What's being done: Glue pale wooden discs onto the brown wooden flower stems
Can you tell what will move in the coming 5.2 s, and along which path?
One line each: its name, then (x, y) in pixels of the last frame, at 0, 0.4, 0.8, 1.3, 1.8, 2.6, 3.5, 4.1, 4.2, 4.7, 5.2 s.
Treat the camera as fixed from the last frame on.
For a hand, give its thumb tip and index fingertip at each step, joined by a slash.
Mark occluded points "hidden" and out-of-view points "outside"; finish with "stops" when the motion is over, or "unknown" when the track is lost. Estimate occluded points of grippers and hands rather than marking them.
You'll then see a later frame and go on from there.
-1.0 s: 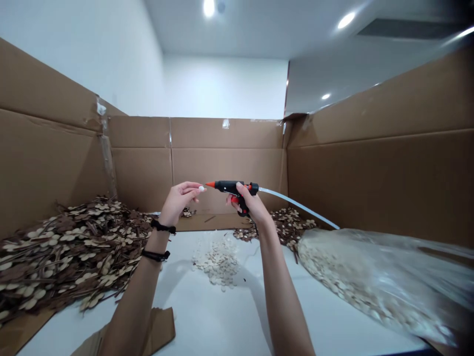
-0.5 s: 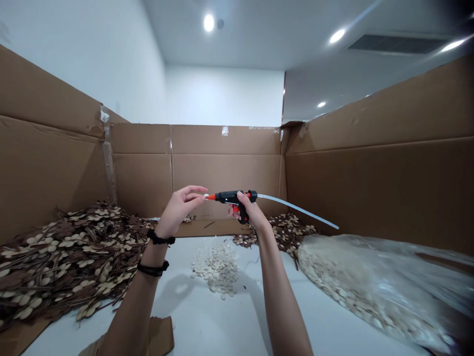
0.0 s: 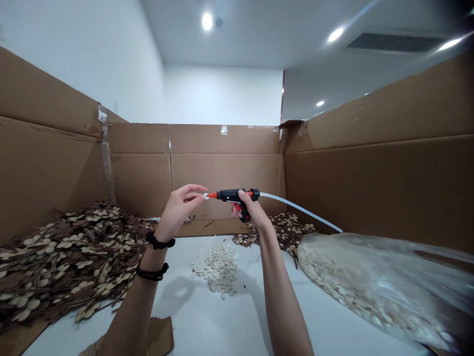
black and orange hot glue gun: (237, 197) (238, 197) (238, 197) (238, 197) (234, 196) (165, 254) (172, 237) (220, 193) stops
pale wooden disc: (206, 196) (206, 196) (205, 196) (205, 197) (202, 197) (142, 181) (163, 185) (201, 192) (202, 193) (206, 196) (208, 199)
brown wooden flower stem: hidden hidden hidden hidden hidden hidden (160, 239) (204, 200) (205, 200) (208, 201) (209, 204)
left hand: (206, 196)/(206, 192) (207, 196)/(207, 193) (207, 196)/(207, 193) (207, 196)/(207, 193) (202, 197)/(204, 192) (142, 181)/(136, 174) (165, 184)/(164, 178) (197, 192)/(201, 189) (198, 193)/(203, 190) (203, 196)/(207, 190) (203, 201)/(213, 194)
right hand: (237, 189)/(234, 209) (238, 189)/(238, 209) (237, 189)/(236, 207) (236, 189)/(236, 206) (231, 190)/(232, 205) (163, 273)/(165, 264) (167, 244)/(167, 239) (208, 200)/(210, 197) (209, 200)/(211, 198) (213, 199)/(213, 200) (215, 197)/(215, 200)

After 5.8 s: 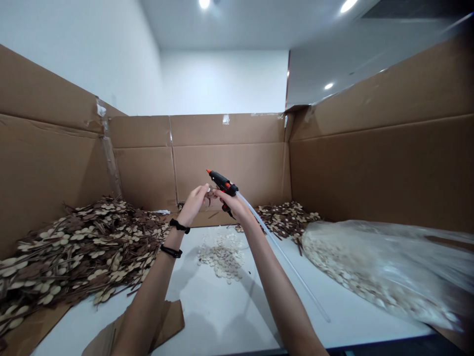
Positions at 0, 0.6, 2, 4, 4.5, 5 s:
black and orange hot glue gun: (223, 184) (223, 183) (224, 183) (296, 175) (298, 173) (281, 170)
right hand: (214, 190)/(215, 190) (213, 190)/(216, 186) (213, 193)/(218, 188) (289, 167)/(285, 177) (292, 165)/(283, 174) (296, 160)/(270, 176)

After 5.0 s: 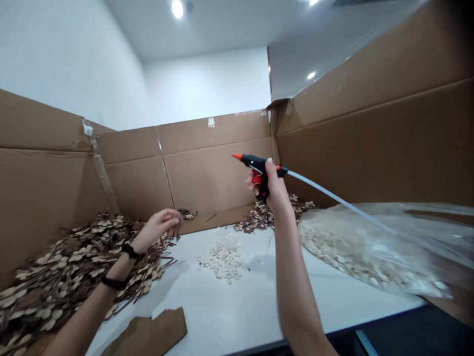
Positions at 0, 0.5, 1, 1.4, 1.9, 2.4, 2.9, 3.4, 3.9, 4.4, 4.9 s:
black and orange hot glue gun: (258, 167) (228, 183) (226, 187) (225, 186) (222, 188) (222, 180) (226, 178) (224, 177) (234, 172) (219, 178) (219, 179)
brown wooden flower stem: (176, 224) (196, 192) (194, 196) (194, 196) (190, 193) (204, 196) (207, 194) (206, 196) (213, 186) (204, 195) (204, 196)
pale wooden disc: hidden hidden hidden hidden hidden hidden hidden hidden (203, 203) (201, 192) (202, 192)
left hand: (181, 222)/(179, 218) (193, 185)/(196, 183) (192, 187)/(197, 188) (193, 187)/(197, 189) (188, 186)/(192, 186) (200, 191)/(202, 193) (216, 230)/(213, 236) (222, 239)/(218, 243) (203, 200)/(202, 207) (201, 190)/(199, 197) (200, 191)/(192, 191)
right hand: (269, 157)/(251, 175) (230, 171)/(229, 196) (228, 174)/(230, 199) (228, 174)/(231, 198) (222, 180)/(233, 196) (209, 190)/(213, 189) (213, 189)/(219, 185) (211, 190)/(217, 185) (219, 181)/(224, 180) (206, 188)/(213, 188) (206, 189)/(213, 189)

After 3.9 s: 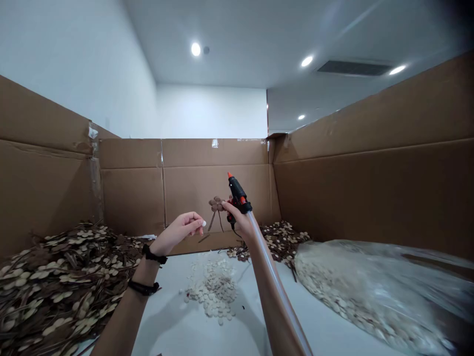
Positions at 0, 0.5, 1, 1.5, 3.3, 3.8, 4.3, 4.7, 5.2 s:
black and orange hot glue gun: (238, 195) (224, 200) (224, 201) (222, 201) (248, 202) (212, 212) (213, 211) (214, 211) (221, 202)
brown wooden flower stem: (216, 207) (207, 215) (206, 216) (205, 218) hidden hidden hidden hidden hidden
pale wooden disc: (204, 223) (204, 212) (204, 212) (203, 213) hidden hidden hidden hidden hidden
left hand: (205, 221)/(203, 228) (204, 210)/(201, 216) (203, 211)/(194, 210) (206, 210)/(203, 218) (170, 239)/(164, 245) (180, 207)/(186, 205) (181, 207)/(187, 205) (180, 204)/(188, 205) (182, 203)/(184, 203)
right hand: (224, 202)/(227, 201) (210, 208)/(217, 209) (209, 210)/(216, 209) (208, 211)/(213, 211) (239, 201)/(240, 210) (213, 205)/(212, 226) (212, 204)/(215, 221) (212, 205)/(217, 221) (214, 202)/(216, 213)

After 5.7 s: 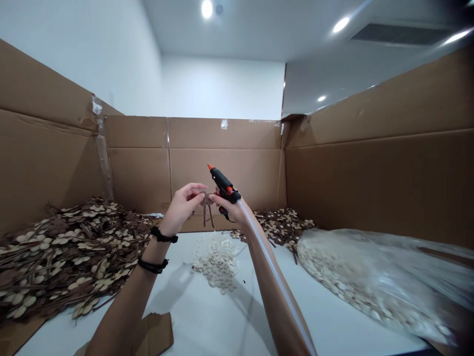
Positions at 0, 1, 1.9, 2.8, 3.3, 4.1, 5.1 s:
black and orange hot glue gun: (224, 186) (239, 180) (228, 184) (240, 182) (237, 182) hidden (225, 186)
brown wooden flower stem: (206, 201) (218, 194) (213, 199) (223, 196) (221, 196) hidden (211, 202)
pale wooden disc: hidden hidden (207, 197) hidden hidden (216, 219) (208, 198)
left hand: (208, 194)/(207, 189) (203, 246)/(205, 250) (207, 194)/(205, 199) (200, 266)/(199, 261) (200, 267)/(200, 264) (217, 220)/(214, 222) (211, 197)/(202, 199)
right hand: (212, 196)/(216, 198) (224, 188)/(227, 188) (216, 194)/(222, 194) (226, 189)/(233, 190) (225, 190)/(231, 191) unknown

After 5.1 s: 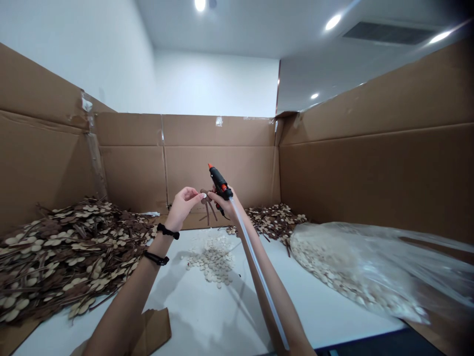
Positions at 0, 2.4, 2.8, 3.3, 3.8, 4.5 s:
black and orange hot glue gun: (220, 183) (232, 176) (222, 179) (222, 180) (218, 181) (218, 181)
brown wooden flower stem: (206, 199) (209, 188) (203, 191) stops
pale wooden disc: (204, 196) (209, 186) (202, 190) (203, 194) stops
left hand: (206, 194)/(198, 196) (188, 184)/(184, 170) (201, 190)/(199, 190) (201, 195)/(201, 194) stops
right hand: (208, 193)/(214, 194) (215, 186)/(219, 186) (207, 189)/(213, 189) (206, 192)/(212, 191) stops

